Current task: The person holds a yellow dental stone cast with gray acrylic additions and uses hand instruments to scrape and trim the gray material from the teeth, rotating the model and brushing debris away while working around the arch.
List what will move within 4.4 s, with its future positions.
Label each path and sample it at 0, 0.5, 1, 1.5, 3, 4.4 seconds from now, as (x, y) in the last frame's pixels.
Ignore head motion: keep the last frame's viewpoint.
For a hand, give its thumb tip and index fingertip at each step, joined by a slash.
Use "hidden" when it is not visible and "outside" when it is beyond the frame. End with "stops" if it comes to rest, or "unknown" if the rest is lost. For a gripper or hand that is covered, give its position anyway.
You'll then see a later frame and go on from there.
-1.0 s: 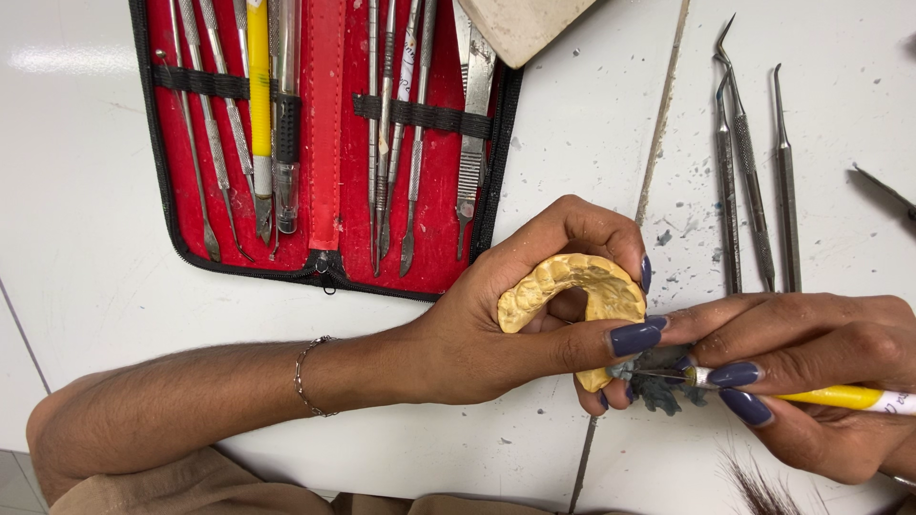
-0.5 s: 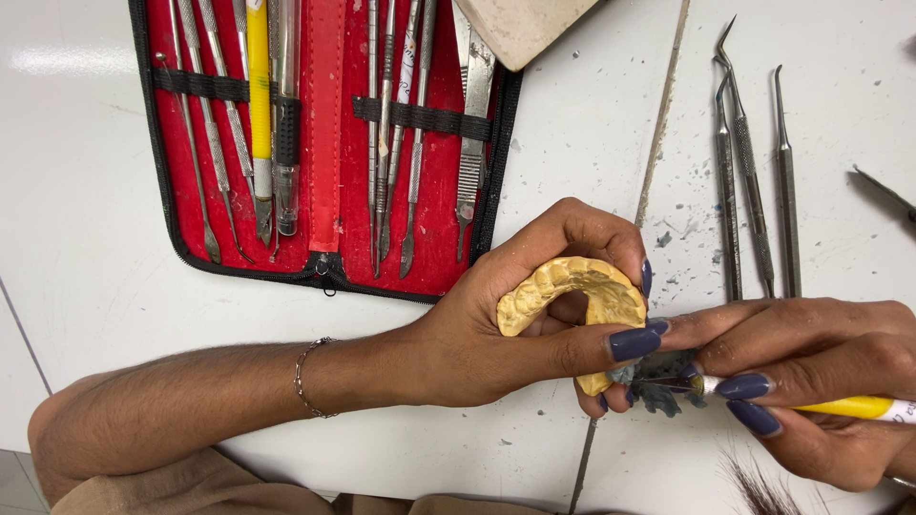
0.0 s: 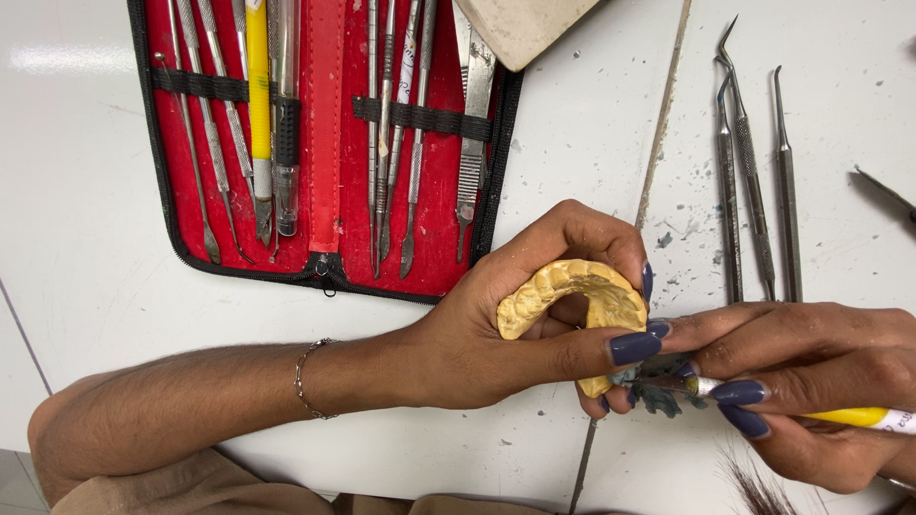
yellow dental stone cast: (584, 285) (582, 286) (582, 297) (586, 305) (614, 304) (641, 359)
yellow-handled carving knife: (823, 415) (826, 423) (839, 450) (833, 433) (854, 377) outside
left hand: (615, 346)/(615, 287) (611, 348)/(612, 294) (615, 363)/(614, 305) (618, 372)/(623, 315) (585, 320)/(616, 280) (588, 359)/(644, 293)
right hand: (719, 387)/(707, 392) (722, 397)/(714, 406) (721, 408)/(727, 422) (730, 408)/(725, 410) outside/(815, 354) (865, 410)/(908, 370)

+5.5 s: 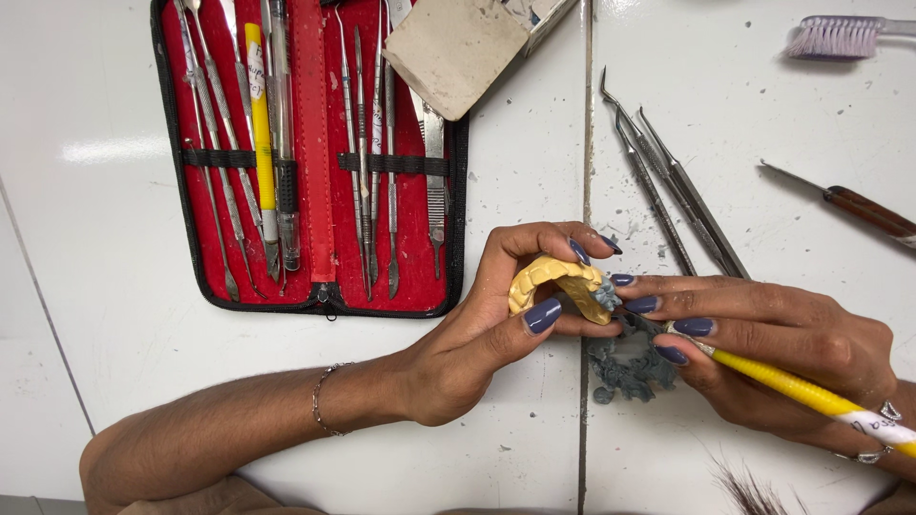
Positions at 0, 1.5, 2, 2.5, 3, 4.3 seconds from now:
yellow dental stone cast: (567, 279) (567, 280) (569, 273) (569, 270) (573, 276) (541, 286)
yellow-handled carving knife: (780, 381) (776, 378) (776, 374) (776, 374) (804, 351) (770, 376)
left hand: (536, 311)/(564, 254) (544, 312)/(566, 258) (543, 307)/(566, 255) (545, 301)/(566, 254) (553, 301)/(572, 263) (568, 329)/(565, 294)
right hand: (668, 355)/(659, 333) (684, 371)/(674, 323) (682, 365)/(679, 315) (686, 363)/(677, 318) (710, 349)/(720, 315) (665, 376)/(669, 370)

